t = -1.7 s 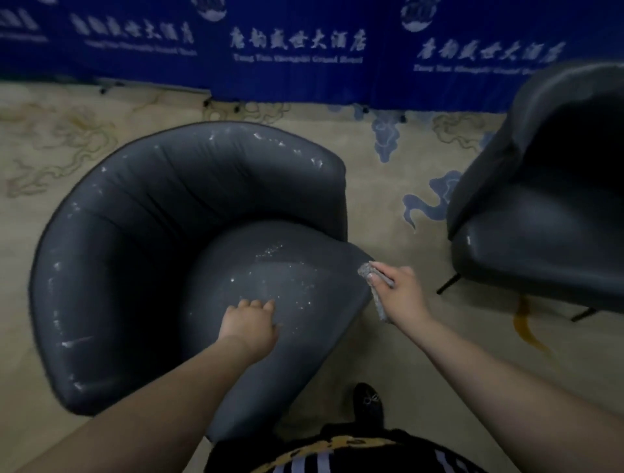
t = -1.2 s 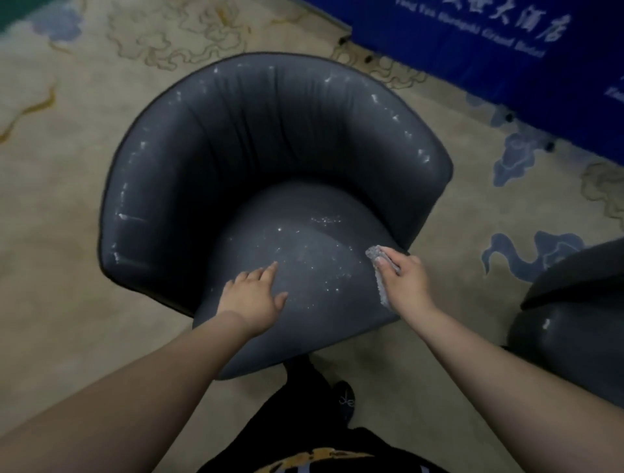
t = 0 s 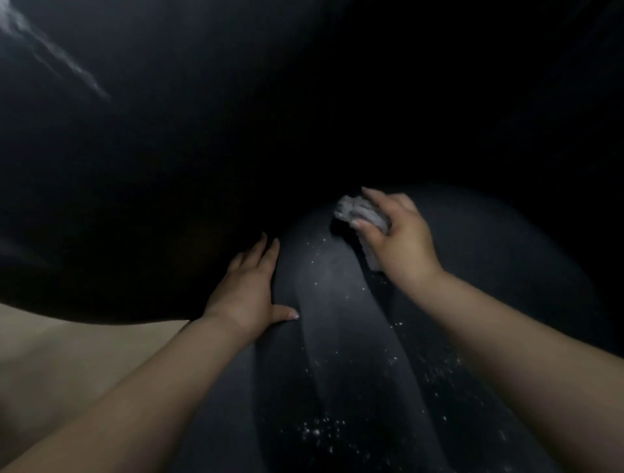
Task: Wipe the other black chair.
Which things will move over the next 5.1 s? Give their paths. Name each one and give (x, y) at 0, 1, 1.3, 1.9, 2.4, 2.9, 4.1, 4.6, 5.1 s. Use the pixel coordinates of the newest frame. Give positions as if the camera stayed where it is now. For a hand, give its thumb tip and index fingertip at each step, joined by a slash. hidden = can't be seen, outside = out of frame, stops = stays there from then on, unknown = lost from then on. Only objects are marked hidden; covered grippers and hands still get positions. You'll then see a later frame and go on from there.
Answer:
small gray cloth: (361, 216) (330, 237) (385, 233) (412, 283) (471, 258) (511, 239) (598, 316) (599, 357) (566, 358)
left hand: (298, 312)/(275, 231) (306, 307)/(284, 240) (319, 294)/(309, 233) (379, 263)/(377, 209) (407, 265)/(405, 207) (433, 279)/(438, 217) (493, 308)/(511, 250) (489, 308)/(509, 250) (477, 314)/(506, 269)
right hand: (357, 220)/(365, 187) (335, 245)/(333, 225) (394, 239)/(388, 217) (415, 298)/(404, 269) (466, 267)/(456, 268) (509, 251)/(506, 228) (599, 321)/(602, 305) (585, 362)/(587, 355) (557, 372)/(566, 345)

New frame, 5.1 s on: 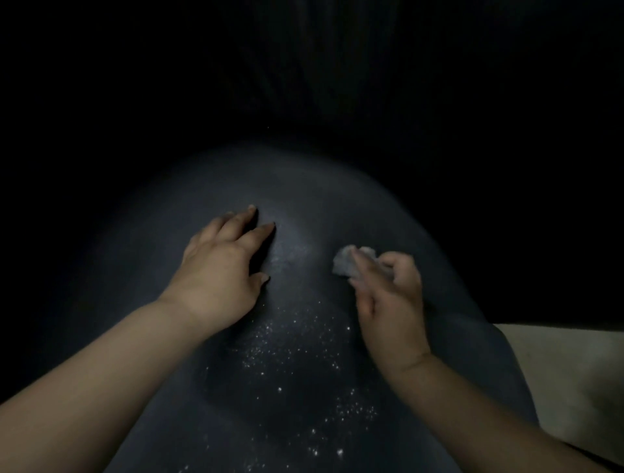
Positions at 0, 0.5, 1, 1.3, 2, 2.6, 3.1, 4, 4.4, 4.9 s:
small gray cloth: (355, 263) (327, 288) (359, 291) (343, 350) (370, 372) (297, 334) (290, 275) (209, 299) (197, 309) (119, 381)
left hand: (267, 273)/(270, 215) (256, 283)/(260, 231) (250, 293)/(265, 248) (237, 296)/(255, 253) (188, 315)/(200, 266) (151, 353)/(150, 292) (132, 373)/(118, 306) (94, 404)/(95, 341) (70, 436)/(71, 373) outside/(29, 416)
right hand: (356, 279)/(347, 252) (330, 299)/(322, 272) (366, 304)/(364, 275) (348, 365)/(341, 333) (370, 392)/(378, 358) (304, 344)/(301, 311) (296, 285)/(292, 255) (218, 309)/(210, 276) (209, 320)/(199, 289) (136, 394)/(105, 368)

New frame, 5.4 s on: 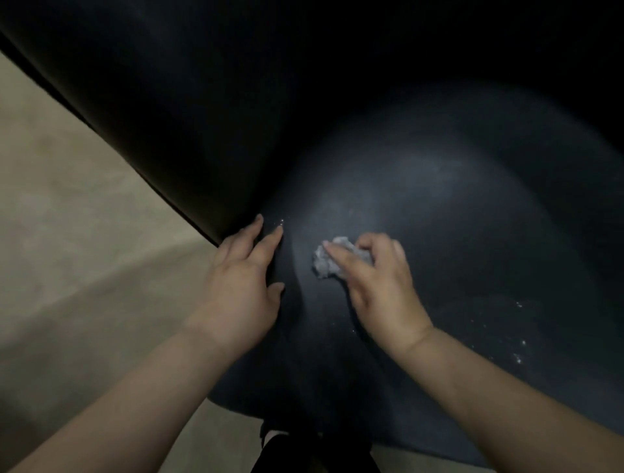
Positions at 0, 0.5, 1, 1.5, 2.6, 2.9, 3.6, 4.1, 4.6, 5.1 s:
small gray cloth: (336, 258) (308, 222) (313, 239) (368, 241) (471, 318) (444, 347) (513, 292) (555, 240) (572, 190) (572, 189)
left hand: (281, 278)/(276, 215) (272, 301)/(241, 234) (273, 307)/(239, 243) (301, 319)/(277, 245) (372, 330)/(369, 259) (402, 339)/(405, 266) (439, 332)/(448, 260) (471, 304)/(474, 231) (490, 245)/(489, 177) (485, 247)/(488, 176)
right hand: (348, 273)/(329, 242) (318, 231)/(304, 204) (322, 244)/(305, 227) (373, 254)/(365, 229) (481, 324)/(469, 296) (458, 360)/(445, 330) (504, 307)/(516, 278) (552, 246)/(564, 226) (578, 188)/(587, 180) (574, 196)/(575, 184)

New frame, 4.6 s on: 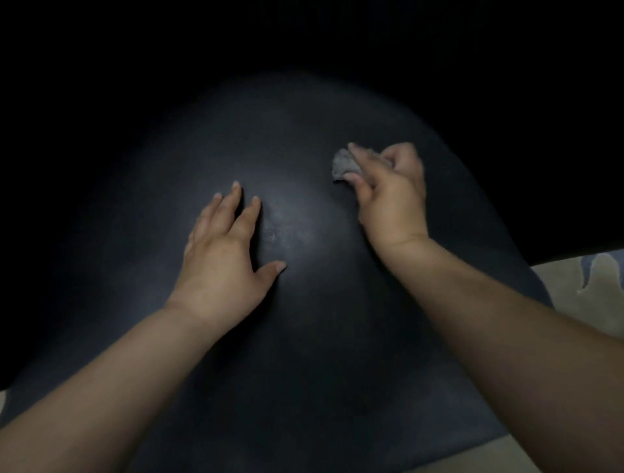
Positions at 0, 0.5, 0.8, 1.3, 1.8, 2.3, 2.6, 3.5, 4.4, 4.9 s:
small gray cloth: (350, 165) (347, 165) (393, 182) (342, 94) (265, 126) (288, 284) (259, 268) hidden hidden hidden
left hand: (286, 260)/(255, 190) (287, 262)/(257, 188) (275, 247)/(244, 174) (253, 222)/(218, 126) (254, 217)/(220, 131) (180, 289)/(177, 223) outside/(19, 294) unknown
right hand: (349, 163)/(361, 148) (348, 172)/(351, 156) (392, 186)/(399, 170) (348, 90)/(359, 78) (246, 136)/(268, 140) (284, 295)/(283, 279) (265, 285)/(247, 227) unknown

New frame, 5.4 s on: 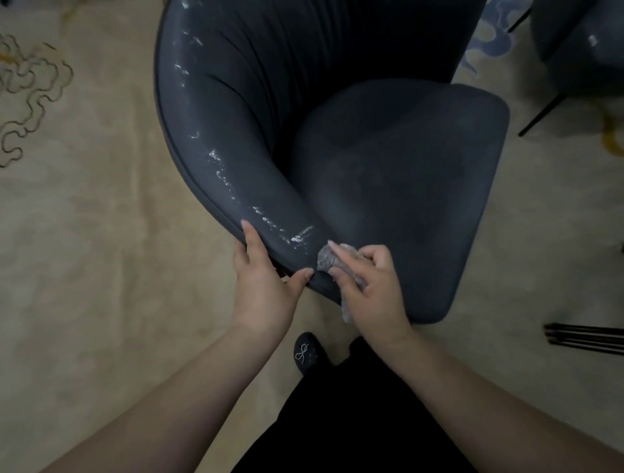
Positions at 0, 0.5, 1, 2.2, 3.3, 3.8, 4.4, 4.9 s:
small gray cloth: (339, 267) (343, 263) (341, 272) (293, 222) (278, 215) (251, 196) (221, 179) (226, 143)
left hand: (307, 269)/(240, 221) (306, 270)/(242, 222) (308, 268)/(242, 219) (296, 268)/(219, 214) (283, 247)/(203, 201) (260, 229)/(186, 183) (239, 213)/(171, 159) (219, 188)/(159, 131)
right hand: (334, 266)/(334, 238) (340, 261)/(339, 234) (338, 269)/(334, 243) (286, 223)/(275, 200) (274, 221)/(254, 200) (247, 202)/(227, 185) (219, 184)/(202, 160) (222, 143)/(218, 120)

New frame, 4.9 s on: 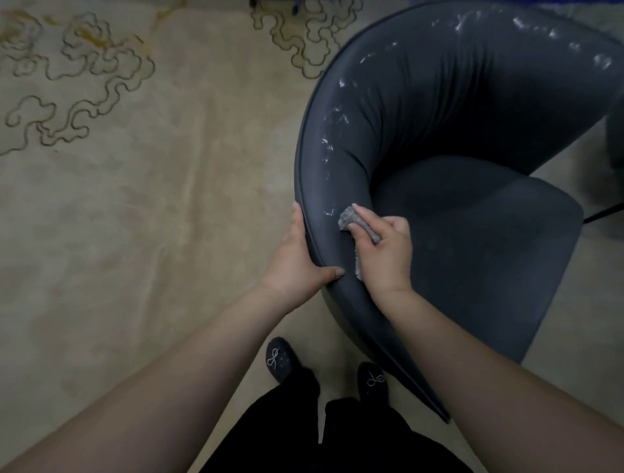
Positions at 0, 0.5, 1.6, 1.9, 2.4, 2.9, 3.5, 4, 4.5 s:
small gray cloth: (357, 225) (335, 227) (331, 157) (335, 150) (339, 124) (355, 98) (356, 63) (368, 51) (372, 60)
left hand: (344, 270)/(294, 198) (333, 254)/(290, 178) (318, 199)/(299, 128) (313, 173)/(303, 102) (314, 171)/(309, 96) (332, 131)/(315, 82) (340, 97)/(324, 67) stops
right hand: (353, 224)/(355, 203) (331, 231)/(326, 202) (324, 162)/(320, 134) (330, 154)/(329, 127) (334, 131)/(336, 103) (351, 101)/(354, 76) (351, 66)/(354, 43) (364, 54)/(366, 33) (366, 64)/(369, 42)

